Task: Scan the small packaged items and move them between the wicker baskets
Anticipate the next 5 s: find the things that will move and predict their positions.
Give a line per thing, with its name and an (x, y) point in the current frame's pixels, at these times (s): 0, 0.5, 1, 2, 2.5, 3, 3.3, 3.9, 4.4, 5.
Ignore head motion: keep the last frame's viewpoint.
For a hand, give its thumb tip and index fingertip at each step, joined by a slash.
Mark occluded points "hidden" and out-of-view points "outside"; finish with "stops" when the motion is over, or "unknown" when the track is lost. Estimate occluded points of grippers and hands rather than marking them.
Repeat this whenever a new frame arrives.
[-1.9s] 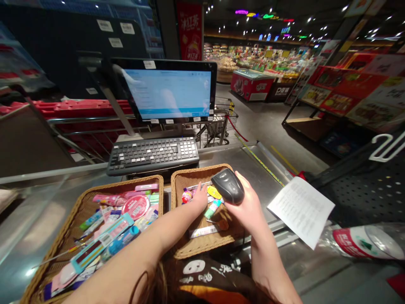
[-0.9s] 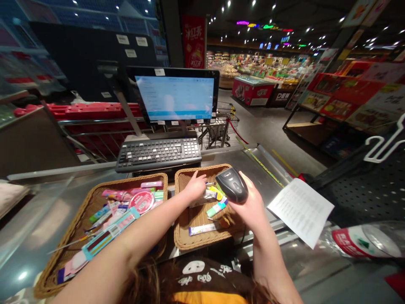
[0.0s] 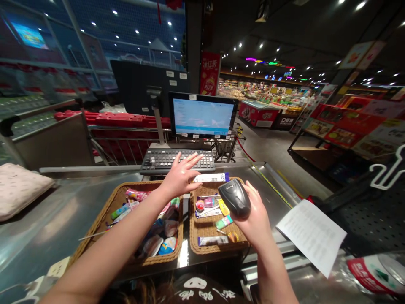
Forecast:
black barcode scanner: (235, 198) (211, 205) (199, 207) (174, 216) (177, 215) (243, 201) (250, 197) (253, 194) (254, 195) (242, 195)
white and purple stick packet: (211, 177) (194, 174) (183, 177) (141, 207) (135, 210) (127, 213) stops
green, pink and teal pack: (224, 222) (224, 222) (224, 222) (224, 222) (224, 222) (224, 222) (224, 222) (230, 218) (233, 207) (216, 183)
left hand: (200, 182)/(199, 179) (179, 180)/(176, 177) (164, 184)/(162, 181) (127, 216)/(126, 215) (145, 211)/(147, 203) (205, 203)/(206, 198) (225, 219)/(226, 209) (221, 218)/(226, 214) (222, 208)/(224, 202) (203, 184)/(204, 179)
right hand: (234, 209)/(234, 190) (213, 218)/(209, 199) (203, 220)/(198, 201) (178, 230)/(170, 213) (182, 229)/(175, 213) (241, 211)/(245, 195) (247, 207)/(251, 192) (251, 203)/(252, 189) (251, 204)/(253, 190) (238, 204)/(243, 188)

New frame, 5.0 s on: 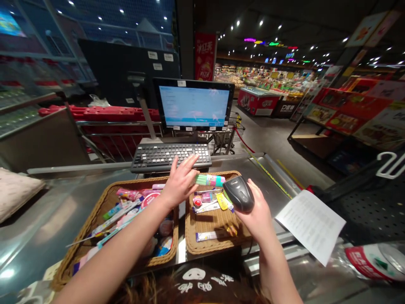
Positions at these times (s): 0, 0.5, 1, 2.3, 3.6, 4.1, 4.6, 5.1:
black barcode scanner: (239, 193) (215, 204) (188, 215) (162, 221) (253, 199) (255, 195) (255, 195) (259, 197)
green, pink and teal pack: (210, 181) (187, 171) (164, 176) (141, 206) (162, 208) stops
small yellow pack: (222, 201) (222, 201) (222, 201) (222, 201) (222, 201) (222, 201) (225, 204) (233, 197)
left hand: (197, 183)/(198, 177) (172, 175)/(172, 168) (146, 182)/(147, 173) (127, 216)/(127, 208) (213, 200)/(225, 192) unknown
right hand: (235, 203)/(240, 186) (216, 217)/(213, 195) (192, 229)/(186, 205) (163, 237)/(160, 214) (248, 208)/(253, 188) (252, 204)/(254, 187) (251, 204)/(253, 188) (253, 205)/(261, 187)

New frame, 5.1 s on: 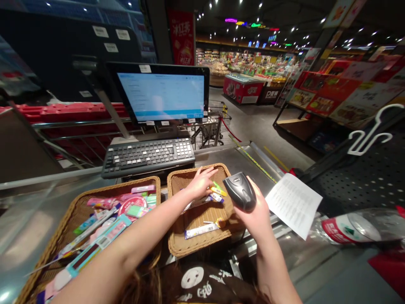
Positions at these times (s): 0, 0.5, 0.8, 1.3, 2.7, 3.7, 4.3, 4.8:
black barcode scanner: (240, 191) (218, 201) (191, 220) (157, 226) (126, 233) (213, 195) (226, 179) (223, 178)
small yellow pack: (218, 191) (187, 180) (165, 179) (140, 179) (78, 221) (78, 230) stops
left hand: (212, 192)/(216, 188) (173, 184)/(178, 178) (147, 185)/(154, 177) (122, 187)/(129, 180) (66, 233)/(68, 232) (166, 207)/(168, 196) (190, 200)/(196, 196) (189, 199)/(193, 198)
right hand: (235, 200)/(242, 180) (214, 213)/(220, 186) (192, 232)/(188, 205) (165, 241)/(153, 217) (128, 251)/(120, 233) (209, 210)/(215, 185) (224, 190)/(225, 170) (222, 190)/(222, 170)

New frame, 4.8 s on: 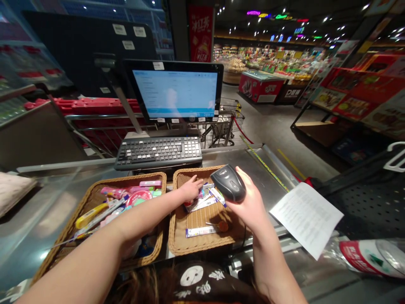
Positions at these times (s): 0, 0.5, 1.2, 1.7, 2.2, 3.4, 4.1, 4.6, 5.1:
black barcode scanner: (228, 183) (226, 183) (225, 185) (221, 184) (223, 185) (229, 183) (233, 184) (239, 189) (239, 189)
red and white candy egg: (189, 203) hidden hidden hidden (197, 206) hidden hidden (210, 208) (210, 207)
right hand: (225, 195)/(228, 174) (223, 196)/(226, 175) (220, 198)/(223, 177) (218, 198)/(221, 176) (220, 197)/(223, 176) (226, 196)/(229, 175) (229, 197)/(231, 177) (234, 200)/(237, 182) (236, 200)/(238, 182)

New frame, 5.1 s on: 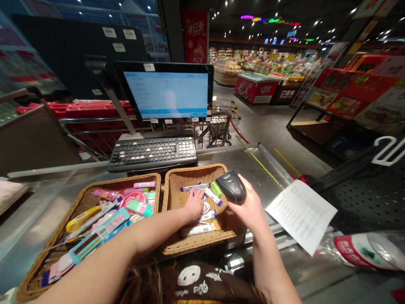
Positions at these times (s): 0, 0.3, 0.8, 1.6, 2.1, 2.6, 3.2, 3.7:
black barcode scanner: (231, 187) (231, 186) (220, 182) (132, 202) (107, 215) (99, 221) (116, 217) (117, 222)
red and white candy egg: (205, 207) (208, 203) (188, 169) (123, 163) (108, 168) (103, 172) (111, 187) (112, 204)
left hand: (202, 214)/(204, 205) (206, 208)/(206, 199) (183, 179)/(181, 170) (105, 177)/(103, 163) (87, 183)/(83, 168) (79, 187)/(77, 174) (94, 201)/(93, 194) (101, 210)/(101, 203)
right hand: (228, 198)/(230, 180) (227, 197)/(229, 179) (212, 193)/(220, 171) (140, 216)/(123, 195) (120, 229)/(91, 210) (106, 237)/(87, 213) (118, 235)/(108, 214) (121, 238)/(111, 221)

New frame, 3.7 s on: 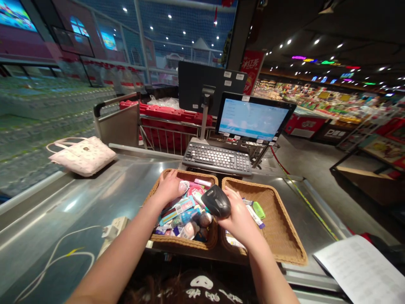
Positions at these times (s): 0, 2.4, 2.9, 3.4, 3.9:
black barcode scanner: (216, 202) (292, 203) (271, 200) (239, 197) (229, 200)
white and purple stick packet: hidden hidden (244, 173) (222, 157) (211, 160)
right hand: (219, 215)/(213, 199) (289, 212)/(291, 198) (269, 209)/(272, 191) (240, 209)/(238, 188) (231, 212)/(228, 191)

